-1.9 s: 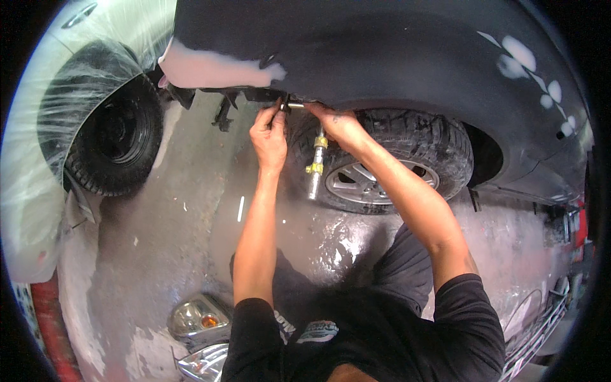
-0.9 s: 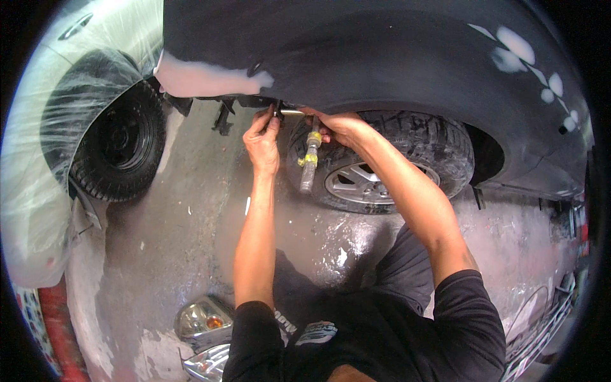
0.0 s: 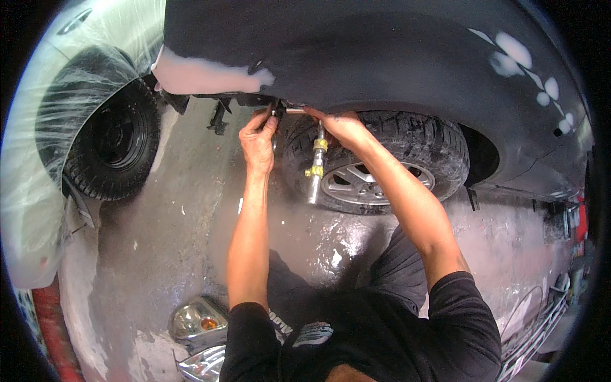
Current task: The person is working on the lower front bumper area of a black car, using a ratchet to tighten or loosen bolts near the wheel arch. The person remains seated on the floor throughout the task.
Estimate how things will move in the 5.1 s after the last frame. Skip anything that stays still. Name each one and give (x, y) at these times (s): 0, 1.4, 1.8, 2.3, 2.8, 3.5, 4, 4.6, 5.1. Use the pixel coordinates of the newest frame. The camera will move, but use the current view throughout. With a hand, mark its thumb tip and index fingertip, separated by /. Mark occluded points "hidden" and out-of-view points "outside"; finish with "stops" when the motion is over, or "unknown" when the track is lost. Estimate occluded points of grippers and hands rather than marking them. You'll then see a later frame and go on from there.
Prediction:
ratchet with yellow-taped handle: (320, 149) (317, 143) (312, 141) (314, 150) (319, 148) (313, 150) (372, 143) (407, 122) (413, 124)
right hand: (305, 108)/(312, 114) (305, 99)/(305, 107) (300, 102)/(300, 109) (300, 124)/(299, 110) (302, 104)/(305, 110) (297, 120)/(298, 111) (375, 111)/(378, 109) (419, 105)/(426, 87) (353, 192)/(353, 178)

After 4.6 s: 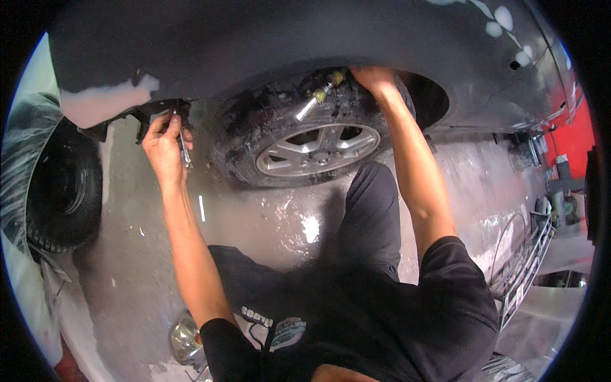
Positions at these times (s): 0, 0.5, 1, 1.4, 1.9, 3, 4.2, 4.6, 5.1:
ratchet with yellow-taped handle: (334, 80) (335, 81) (335, 81) (335, 81) (335, 81) (336, 80) (237, 154) (234, 139) (241, 134)
small silver wrench: (182, 141) (184, 142) (184, 126) (183, 127) (182, 131) (184, 143) (186, 132) (187, 133) (186, 121)
right hand: (344, 59)/(348, 39) (277, 176)/(273, 161) (190, 104)/(196, 108) (189, 104)/(192, 102) (189, 107)/(192, 103) (344, 59)/(355, 46) (218, 125)/(225, 116) (215, 105)/(221, 111) (211, 106)/(218, 115)

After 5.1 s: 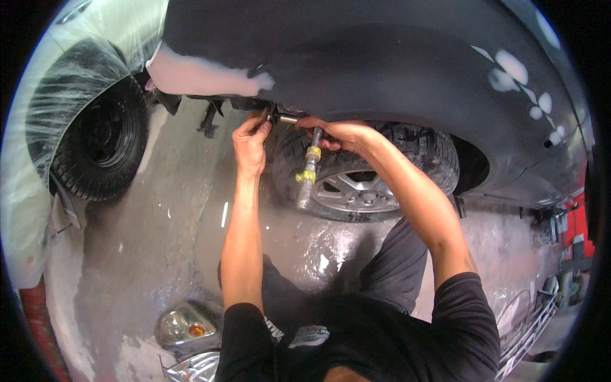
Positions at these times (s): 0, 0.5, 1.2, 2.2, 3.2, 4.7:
ratchet with yellow-taped handle: (313, 156) (310, 150) (313, 165) (316, 130) (293, 134) (323, 144)
small silver wrench: (266, 127) (268, 123) (266, 126) (274, 116) hidden (269, 122)
left hand: (268, 125)/(267, 114) (269, 123)/(270, 117) (267, 124)/(269, 117) (276, 122)/(276, 117) (260, 113)/(260, 114) (270, 122)/(269, 114)
right hand: (299, 122)/(301, 132) (299, 120)/(297, 126) (299, 128)/(304, 121) (311, 117)/(300, 108) (293, 109)/(287, 105) (310, 99)/(306, 114)

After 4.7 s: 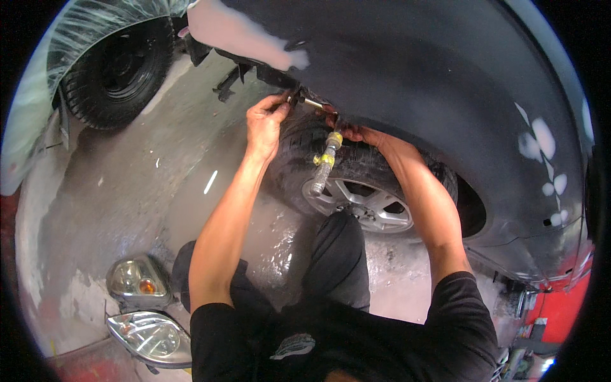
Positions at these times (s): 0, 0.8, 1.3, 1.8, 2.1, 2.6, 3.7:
ratchet with yellow-taped handle: (333, 143) (334, 141) (326, 136) (313, 154) (318, 155) (331, 146) (317, 161)
right hand: (337, 95)/(327, 109) (338, 98)/(320, 114) (332, 106)/(318, 113) (319, 124)/(322, 117) (322, 110)/(327, 124) (336, 103)/(328, 113) (322, 123)/(321, 118)

